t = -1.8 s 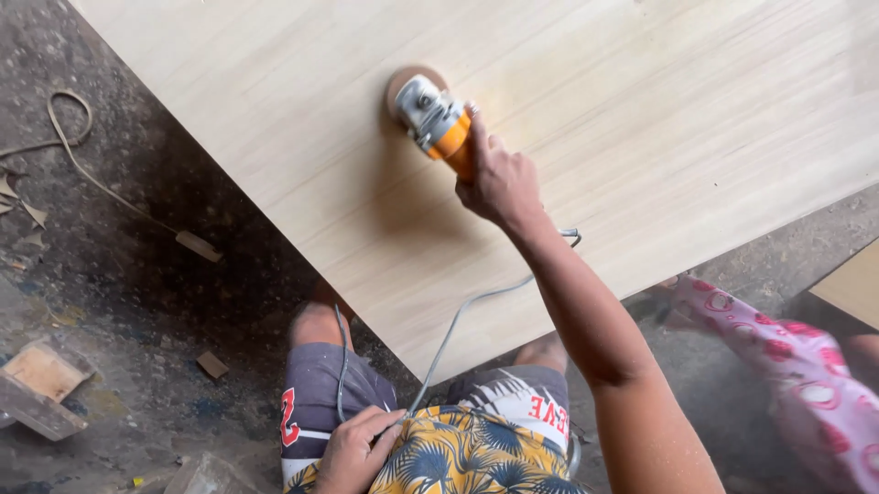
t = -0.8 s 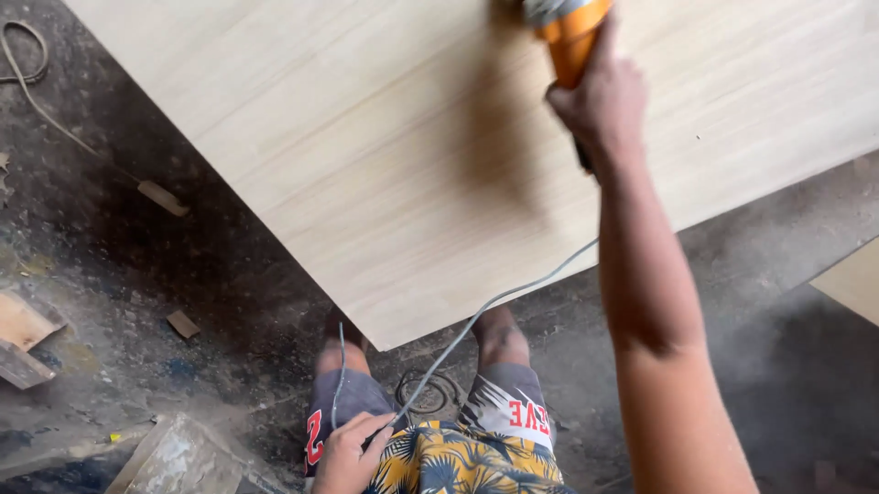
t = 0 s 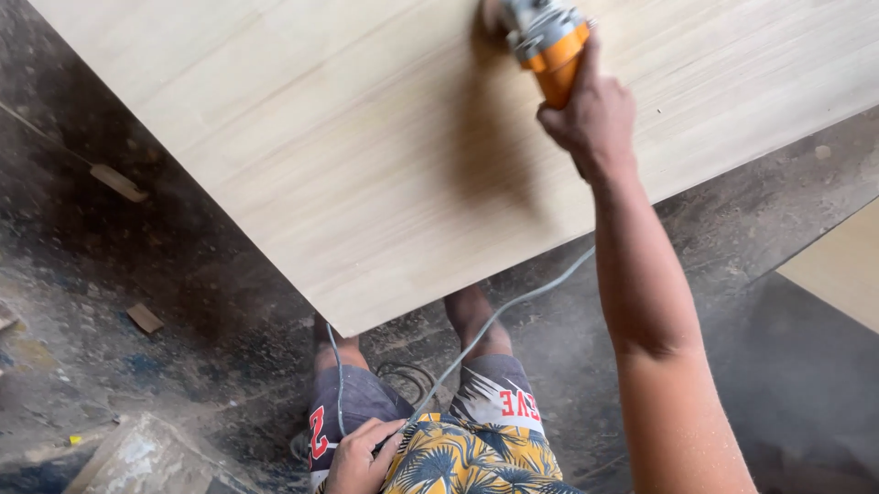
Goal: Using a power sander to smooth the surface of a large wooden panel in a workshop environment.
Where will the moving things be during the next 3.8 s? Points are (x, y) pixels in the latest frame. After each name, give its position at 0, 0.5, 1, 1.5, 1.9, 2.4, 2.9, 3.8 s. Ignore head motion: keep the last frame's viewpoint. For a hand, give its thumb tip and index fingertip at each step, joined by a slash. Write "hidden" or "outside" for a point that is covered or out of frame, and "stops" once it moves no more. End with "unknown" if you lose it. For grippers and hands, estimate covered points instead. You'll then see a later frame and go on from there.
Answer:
orange and silver power sander: (555, 55) (462, 113) (540, 129) (558, 145) (467, 212) (607, 176) (536, 262) outside
gray power cord: (453, 365) (431, 369) (454, 383) (448, 387) (443, 393) (455, 406) (438, 424) hidden
left hand: (400, 432)/(407, 419) (390, 454)/(395, 444) (395, 455)/(402, 442) (399, 466)/(404, 450) (397, 473)/(401, 458) (400, 474)/(405, 459) (381, 488)/(385, 473) unknown
right hand: (552, 110)/(595, 22) (470, 167)/(498, 92) (539, 173)/(575, 105) (547, 190)/(594, 135) (489, 244)/(495, 185) (588, 215)/(639, 168) (533, 291)/(568, 246) (857, 230)/outside

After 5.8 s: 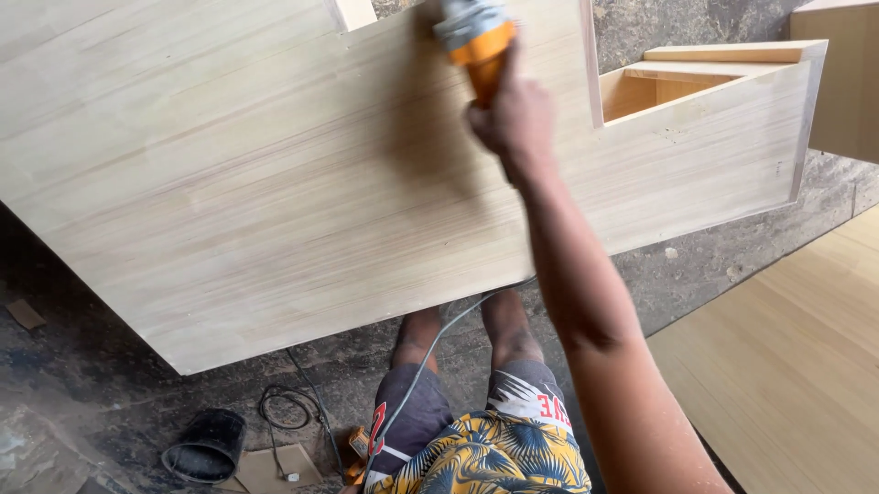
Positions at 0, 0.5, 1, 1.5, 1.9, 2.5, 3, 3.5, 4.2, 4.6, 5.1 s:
orange and silver power sander: (482, 47) (515, 46) (489, 63) (434, 123) (603, 93) (411, 182) (597, 162) (430, 212) (624, 193) (519, 217) (494, 252)
gray power cord: hidden hidden (420, 369) (407, 369) (413, 366) (396, 374) (403, 372) (401, 385) (434, 392) (428, 400) (407, 399)
right hand: (481, 108)/(522, 31) (517, 103)/(553, 15) (484, 120)/(528, 46) (452, 171)/(463, 93) (588, 135)/(649, 77) (433, 217)/(434, 157) (581, 200)/(634, 154) (444, 247)/(457, 191) (612, 226)/(660, 182) (512, 256)/(551, 210) (499, 282)/(522, 238)

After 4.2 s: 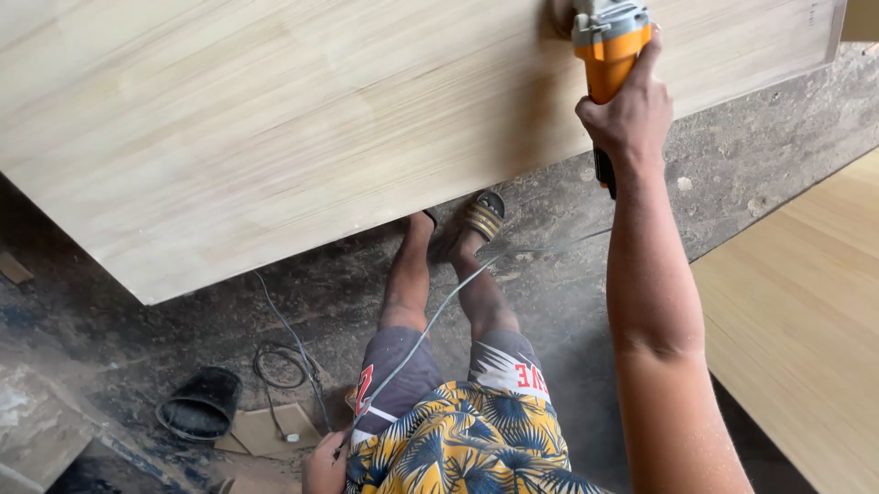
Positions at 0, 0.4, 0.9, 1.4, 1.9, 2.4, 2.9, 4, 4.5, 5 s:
orange and silver power sander: (611, 55) (489, 96) (463, 143) (614, 156) (448, 221) (579, 217) (390, 203) (583, 299) (732, 185) (695, 44)
gray power cord: (422, 338) (416, 348) (393, 345) (403, 349) (392, 352) (410, 352) (373, 340) (479, 267) (479, 267) (540, 281)
left hand: (349, 438)/(353, 442) (360, 459)/(364, 458) (337, 451)/(342, 458) (327, 450)/(334, 449) (332, 455)/(337, 454) (343, 452)/(349, 447) (296, 442)/(301, 434) (336, 52)/(302, 3) (557, 337)/(575, 269) (513, 315)/(505, 317)
right hand: (599, 101)/(654, 31) (485, 148)/(526, 83) (472, 183)/(494, 121) (592, 183)/(661, 146) (463, 256)/(475, 200) (564, 247)/(610, 209) (388, 237)/(417, 183) (551, 304)/(630, 290) (673, 206)/(771, 152) (673, 102)/(756, 8)

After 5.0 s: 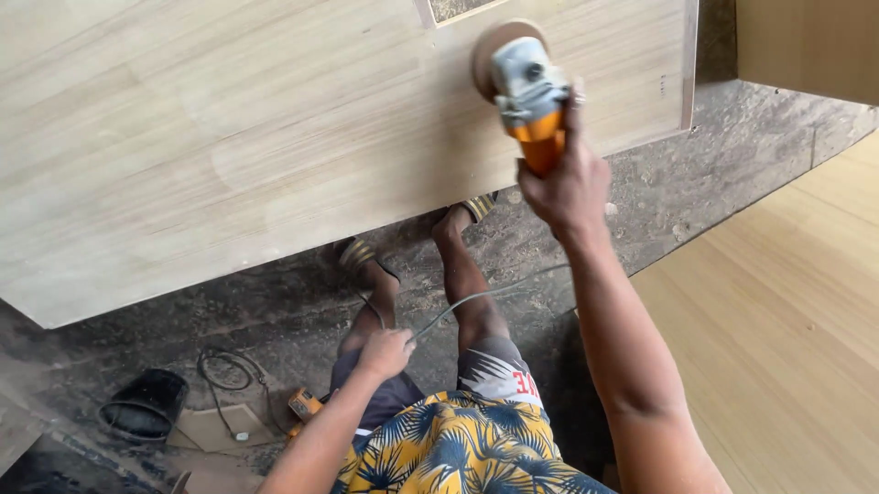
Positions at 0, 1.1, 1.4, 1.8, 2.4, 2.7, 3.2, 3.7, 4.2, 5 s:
orange and silver power sander: (533, 117) (679, 53) (532, 80) (650, 38) (463, 102) (454, 108) (533, 97) (606, 122) (564, 142) (685, 159)
gray power cord: (446, 310) (489, 321) (479, 314) (508, 316) (475, 329) (471, 333) (473, 339) (487, 337) (474, 345) (505, 345)
left hand: (415, 344)/(410, 344) (461, 350)/(454, 354) (446, 358)/(439, 363) (479, 346)/(472, 351) (451, 373)/(445, 376) (444, 380)/(441, 380) (438, 378)/(436, 378) (443, 373)/(438, 376) (437, 378)/(428, 383) (473, 374)/(462, 377)
right hand: (523, 166)/(577, 91) (649, 88)/(749, 15) (541, 122)/(579, 44) (629, 87)/(700, 1) (474, 143)/(494, 64) (463, 149)/(484, 73) (526, 138)/(568, 75) (595, 157)/(651, 92) (560, 180)/(603, 113) (670, 180)/(710, 156)

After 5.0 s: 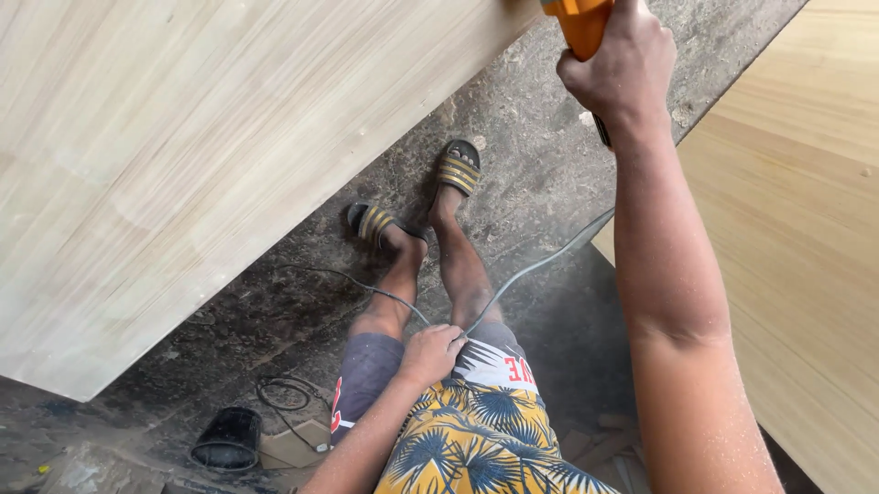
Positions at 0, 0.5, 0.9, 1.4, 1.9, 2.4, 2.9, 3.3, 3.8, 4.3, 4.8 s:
orange and silver power sander: (582, 21) (460, 81) outside outside outside outside outside (421, 89) (356, 136) (272, 53) (208, 24)
gray power cord: (492, 301) (482, 299) (510, 294) (500, 291) (503, 290) (506, 286) (508, 288) (492, 290) (462, 305) (410, 302) (382, 299)
left hand: (464, 341)/(455, 347) (452, 347)/(447, 352) (478, 339)/(471, 345) (471, 339)/(464, 345) (470, 336)/(463, 343) (471, 336)/(464, 343) (472, 336)/(465, 341) (468, 339)/(465, 344) (443, 356)/(441, 356) (390, 353)/(391, 355) (366, 354)/(366, 357)
right hand: (577, 53)/(608, 4) (486, 116)/(480, 29) (590, 34)/outside (637, 9)/outside (584, 36)/outside (597, 36)/outside (603, 22)/outside (450, 125)/(439, 35) (385, 170)/(356, 96) (306, 106)/outside (252, 78)/outside

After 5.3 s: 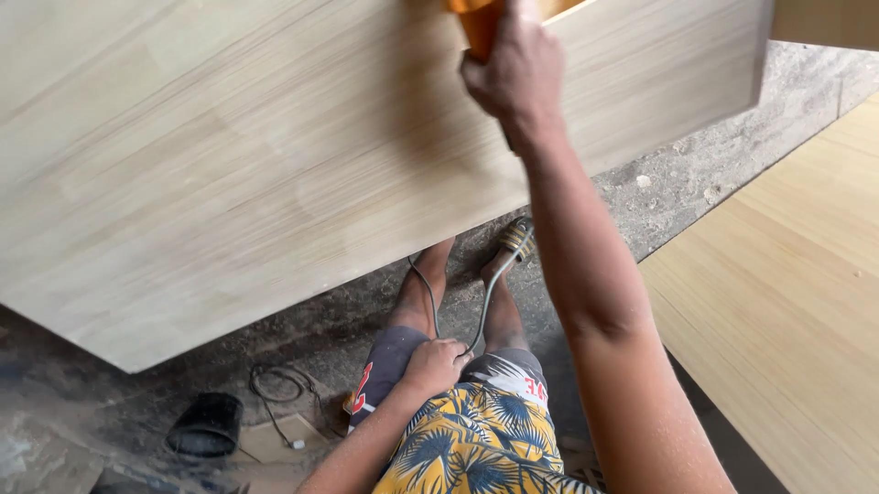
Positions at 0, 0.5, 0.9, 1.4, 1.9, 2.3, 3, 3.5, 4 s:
orange and silver power sander: (481, 21) (472, 252) (662, 319) (713, 375) (611, 456) (436, 477) (331, 329) (365, 307) (300, 293)
gray power cord: (485, 307) (477, 335) (493, 317) (422, 404) (395, 461) (348, 458) (368, 418) (349, 419) (320, 406)
left hand: (472, 355)/(468, 351) (483, 374)/(473, 368) (476, 356)/(466, 348) (440, 448)/(442, 442) outside outside (345, 459)/(348, 450) (321, 455)/(324, 446) (285, 442)/(291, 432)
right hand: (471, 58)/outside (475, 290)/(509, 216) (634, 355)/(715, 296) (694, 397)/(768, 349) (590, 482)/(642, 417) outside/(461, 445) (346, 347)/(339, 317) (374, 326)/(379, 297) (317, 317)/(318, 275)

